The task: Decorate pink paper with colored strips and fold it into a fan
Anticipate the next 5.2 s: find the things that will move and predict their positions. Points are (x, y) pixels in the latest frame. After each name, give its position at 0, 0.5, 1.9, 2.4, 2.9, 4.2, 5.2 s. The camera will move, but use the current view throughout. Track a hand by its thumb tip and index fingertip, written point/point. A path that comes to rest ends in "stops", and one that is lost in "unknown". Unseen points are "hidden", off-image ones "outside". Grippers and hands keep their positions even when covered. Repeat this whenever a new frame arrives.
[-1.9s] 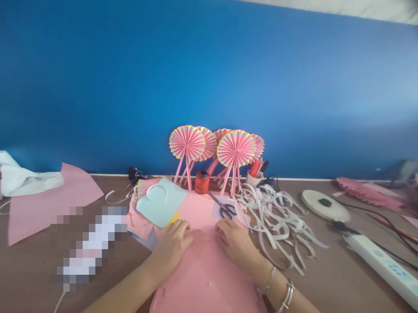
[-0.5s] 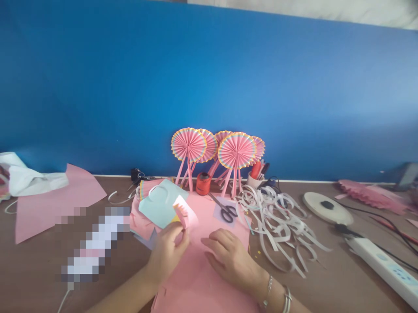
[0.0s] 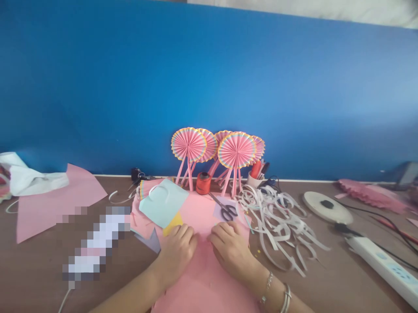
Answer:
pleated pink paper with colored edge strips: (203, 237) (203, 239) (202, 234) (202, 233) (199, 236) (201, 220) (202, 234)
left hand: (192, 240)/(194, 243) (182, 241)/(190, 248) (183, 234)/(190, 240) (189, 237)/(200, 236) (184, 242)/(191, 239) (183, 235)/(191, 230) (190, 240)/(196, 236)
right hand: (215, 240)/(210, 243) (223, 244)/(212, 244) (223, 235)/(220, 239) (221, 236)/(210, 233) (221, 244)/(206, 240) (223, 235)/(214, 236) (214, 241)/(203, 238)

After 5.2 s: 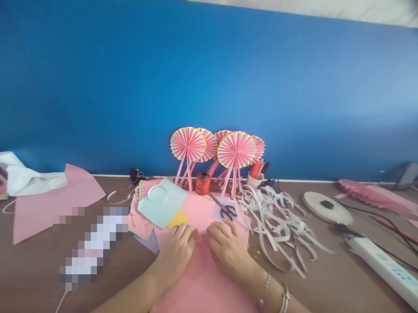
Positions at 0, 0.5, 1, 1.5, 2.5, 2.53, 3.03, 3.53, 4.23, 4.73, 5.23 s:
pleated pink paper with colored edge strips: (202, 235) (202, 239) (201, 236) (202, 235) (194, 233) (194, 230) (190, 209) (195, 208) (194, 207) (196, 207) (192, 206)
left hand: (189, 240)/(195, 236) (183, 242)/(190, 249) (183, 235)/(191, 239) (183, 235)/(190, 240) (167, 227)/(176, 230) (165, 225)/(176, 224) (197, 214)/(197, 212) (198, 215)/(200, 226) (188, 216)/(189, 228) (186, 218)/(190, 215) (184, 213)/(184, 225)
right hand: (213, 242)/(203, 239) (219, 241)/(214, 245) (219, 234)/(212, 238) (220, 234)/(216, 238) (221, 240)/(208, 238) (221, 238)/(208, 236) (207, 229)/(203, 221) (195, 218)/(192, 214) (207, 208)/(207, 214) (207, 210)/(208, 215) (205, 218)/(206, 222)

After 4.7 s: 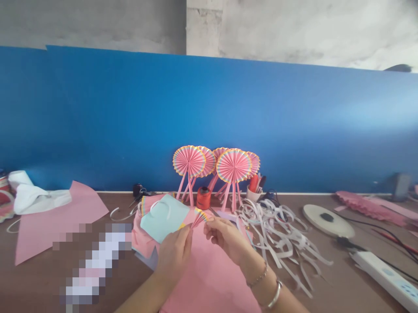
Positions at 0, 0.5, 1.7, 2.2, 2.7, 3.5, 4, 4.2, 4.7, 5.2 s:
pleated pink paper with colored edge strips: (197, 222) (194, 221) (198, 222) (198, 223) (199, 223) (198, 226) (202, 262) (198, 264) (195, 265) (194, 263)
left hand: (188, 233)/(192, 231) (186, 228)/(186, 241) (190, 234)/(194, 244) (189, 233)/(195, 239) (190, 234)/(196, 237) (194, 232)/(196, 238) (201, 235)/(208, 246) (201, 234)/(206, 250) (202, 236)/(203, 256) (198, 236)/(196, 254)
right hand: (208, 223)/(209, 229) (206, 232)/(207, 237) (202, 227)/(201, 233) (205, 222)/(205, 234) (208, 225)/(208, 233) (209, 229)/(209, 236) (205, 232)/(209, 240) (206, 233)/(211, 243) (213, 238)/(217, 246) (207, 237)/(210, 245)

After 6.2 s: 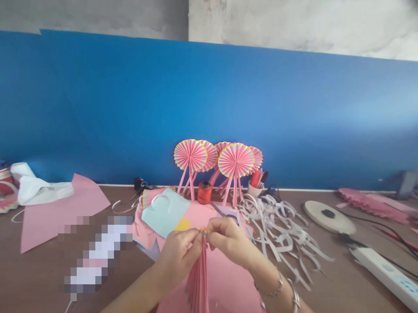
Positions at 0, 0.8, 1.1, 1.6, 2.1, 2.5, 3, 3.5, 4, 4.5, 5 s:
pleated pink paper with colored edge strips: (199, 270) (202, 266) (198, 271) (199, 271) (199, 259) (200, 234) (202, 224) (202, 219) (195, 210) (181, 201) (180, 201)
flat pink paper sheet: hidden hidden hidden hidden hidden hidden hidden (204, 254) (204, 254) (198, 251) (194, 252)
left hand: (201, 234)/(200, 254) (199, 237)/(192, 255) (203, 236)/(205, 256) (203, 232)/(206, 251) (209, 235)/(214, 237) (205, 232)/(205, 246) (205, 229)/(202, 236) (198, 228)/(196, 227) (181, 217)/(182, 215) (173, 213)/(173, 214) (172, 213)/(172, 213)
right hand: (210, 239)/(212, 244) (212, 241)/(219, 246) (210, 241)/(213, 248) (202, 231)/(203, 230) (207, 212)/(214, 221) (203, 225)/(205, 216) (212, 213)/(220, 219) (219, 208)/(224, 215) (224, 211)/(224, 216) (206, 254)/(210, 241) (224, 234)/(220, 236)

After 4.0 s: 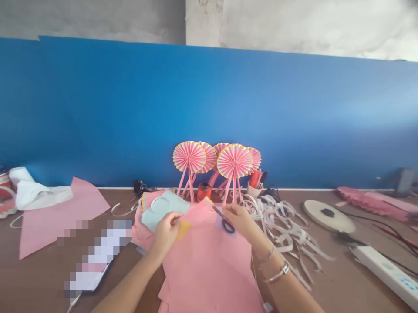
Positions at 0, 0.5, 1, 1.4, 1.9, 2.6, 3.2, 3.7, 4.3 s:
pleated pink paper with colored edge strips: (195, 211) (180, 203) (180, 203) (177, 201) (176, 202) (180, 212) (181, 212) (175, 200) (176, 199)
flat pink paper sheet: (204, 256) (198, 253) (195, 254) (212, 244) (229, 228) hidden hidden hidden hidden
flat pink paper sheet: hidden hidden hidden hidden hidden (208, 259) (208, 259) (204, 248) (196, 233)
light blue paper card: (164, 209) (164, 209) (164, 209) (164, 209) (164, 209) (154, 208) (156, 209) (151, 209) (151, 209)
left hand: (181, 220)/(182, 217) (173, 215)/(173, 216) (172, 215)/(171, 215) (169, 215)/(169, 214) (168, 214)/(168, 213) (167, 220)/(169, 218) (167, 221)/(169, 215) (164, 214)/(166, 212) (167, 215)/(169, 213)
right hand: (224, 212)/(224, 218) (207, 256)/(210, 243) (225, 235)/(220, 237) (238, 219)/(232, 220) (250, 209)/(244, 207) (236, 233)/(223, 232) (241, 238)/(227, 237) (223, 243)/(216, 241) (204, 229)/(203, 212)

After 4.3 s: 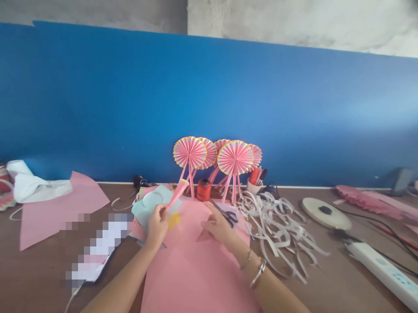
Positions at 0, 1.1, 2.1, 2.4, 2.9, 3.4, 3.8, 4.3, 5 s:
pleated pink paper with colored edge strips: (176, 195) (175, 195) (174, 195) (175, 195) (174, 194) (175, 194) (183, 197) (188, 202) (184, 212)
flat pink paper sheet: (196, 228) (215, 217) (205, 233) (202, 238) (211, 246) (208, 239) (206, 234) (204, 239) (204, 259)
left hand: (167, 210)/(168, 208) (167, 209)/(168, 208) (167, 208)/(167, 208) (167, 209)/(168, 208) (165, 209)/(166, 208) (166, 209)/(167, 207) (170, 210)/(172, 210) (172, 214)/(176, 212) (204, 258)/(211, 237)
right hand: (204, 224)/(203, 208) (235, 201)/(233, 201) unknown

